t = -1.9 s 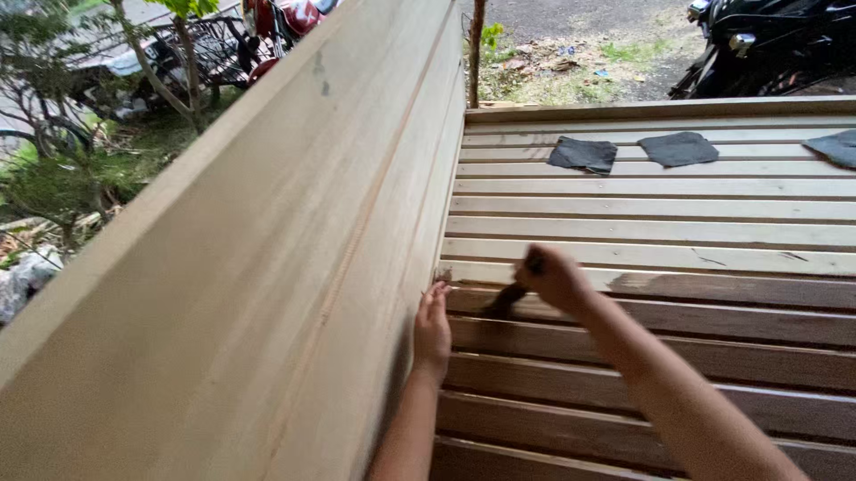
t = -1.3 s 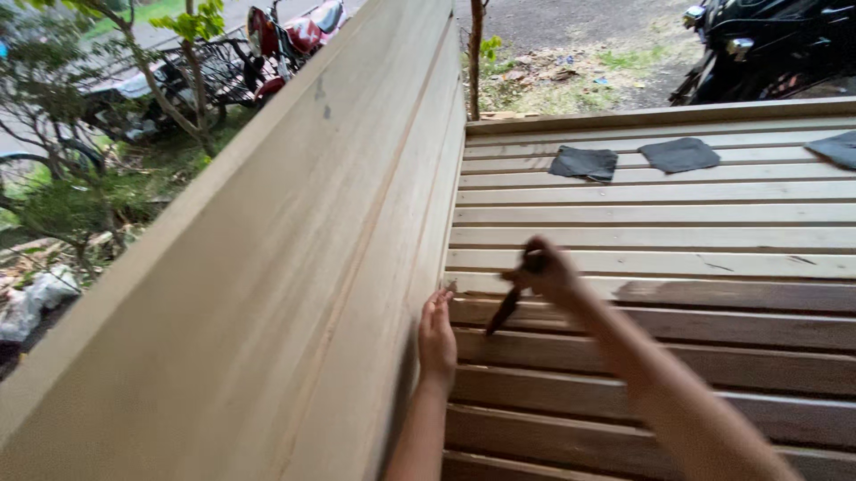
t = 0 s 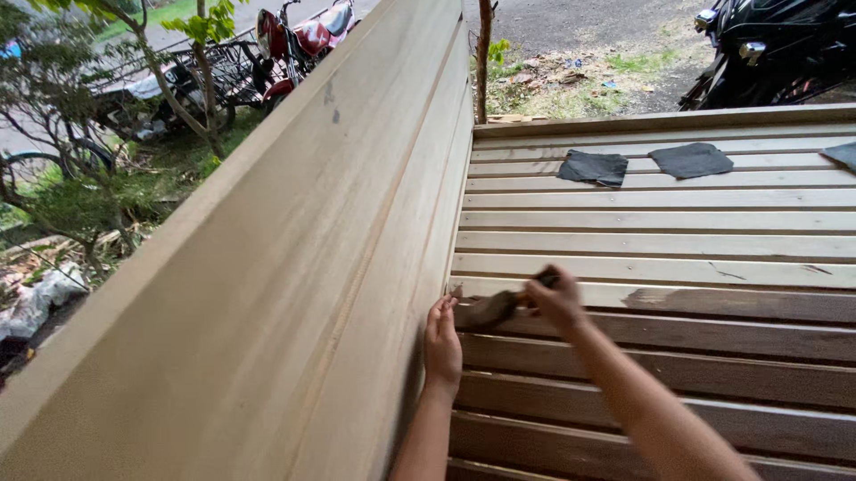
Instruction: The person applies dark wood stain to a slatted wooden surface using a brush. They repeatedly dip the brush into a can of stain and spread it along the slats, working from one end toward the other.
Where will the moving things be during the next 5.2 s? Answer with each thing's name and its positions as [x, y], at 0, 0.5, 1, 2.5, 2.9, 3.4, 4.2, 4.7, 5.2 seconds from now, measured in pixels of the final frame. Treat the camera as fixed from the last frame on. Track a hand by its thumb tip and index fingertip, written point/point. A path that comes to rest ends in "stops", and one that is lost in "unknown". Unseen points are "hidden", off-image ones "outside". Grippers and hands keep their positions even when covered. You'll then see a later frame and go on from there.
dark paintbrush: [506, 303] [597, 282] [580, 313] [572, 280] [508, 265] [494, 282] [544, 283] [752, 284] [474, 287]
left hand: [442, 305]/[451, 291] [444, 305]/[453, 295] [442, 307]/[450, 296] [442, 303]/[450, 294] [435, 307]/[440, 296] [433, 301]/[436, 291] [444, 297]/[446, 288] [468, 294]/[467, 285] [428, 305]/[433, 292]
right hand: [528, 282]/[532, 282] [618, 258]/[621, 259] [599, 300]/[602, 297] [588, 266]/[592, 266] [519, 241]/[524, 247] [507, 268]/[510, 275] [556, 267]/[561, 265] [750, 260]/[765, 251] [478, 290]/[480, 282]

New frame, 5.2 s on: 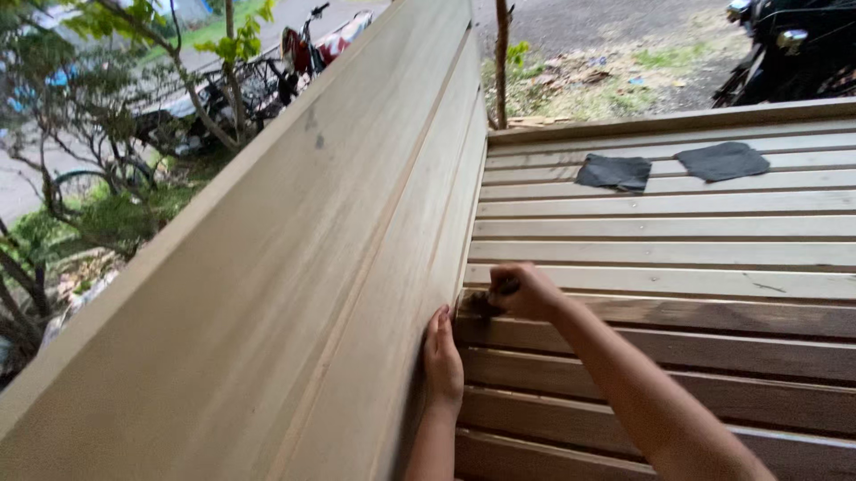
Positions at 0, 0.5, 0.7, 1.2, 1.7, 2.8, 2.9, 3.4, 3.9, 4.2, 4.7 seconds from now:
dark paintbrush: [487, 299] [610, 304] [629, 298] [471, 309] [469, 293] [508, 292] [496, 308] [530, 298] [523, 300] [512, 303] [728, 308]
left hand: [439, 319]/[444, 304] [449, 308]/[457, 298] [452, 308]/[458, 296] [452, 332]/[455, 318] [451, 328]/[457, 314] [446, 317]/[454, 303] [446, 318]/[454, 306] [446, 320]/[457, 307] [447, 319]/[456, 306] [458, 310]/[467, 300] [465, 314]/[471, 304]
right hand: [491, 302]/[493, 295] [615, 293]/[605, 276] [615, 287]/[609, 284] [459, 291]/[449, 285] [479, 238]/[469, 261] [510, 286]/[511, 285] [499, 296]/[502, 295] [543, 290]/[541, 288] [533, 291]/[531, 289] [516, 290]/[514, 292] [720, 279]/[727, 288]

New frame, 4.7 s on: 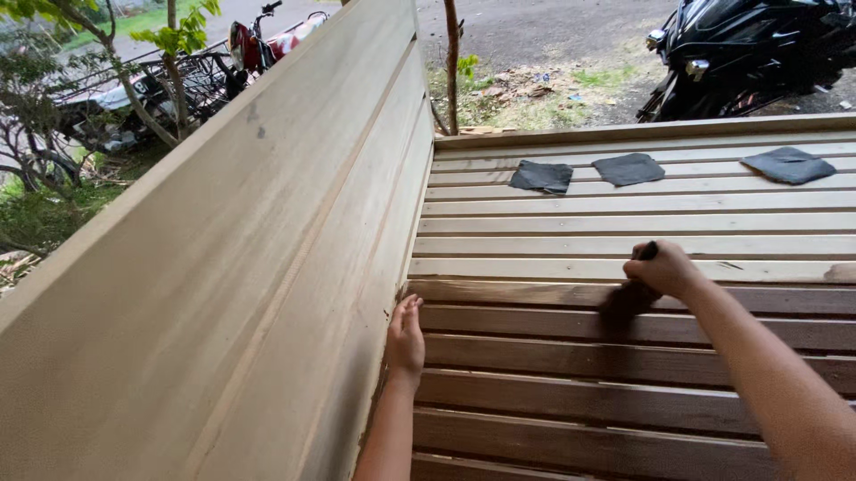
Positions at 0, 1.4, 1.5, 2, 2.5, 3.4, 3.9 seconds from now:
dark paintbrush: [631, 293] [456, 284] [494, 285] [456, 272] [436, 299] [452, 285] [485, 286]
left hand: [407, 302]/[414, 294] [387, 309]/[397, 296] [386, 309]/[397, 297] [378, 306]/[391, 291] [387, 305]/[401, 293] [382, 303]/[397, 290] [380, 304]/[394, 293]
right hand: [625, 268]/[630, 276] [453, 261]/[459, 266] [486, 257]/[492, 260] [467, 260]/[469, 261] [443, 290]/[448, 290] [449, 281]/[454, 282] [494, 272]/[495, 276]

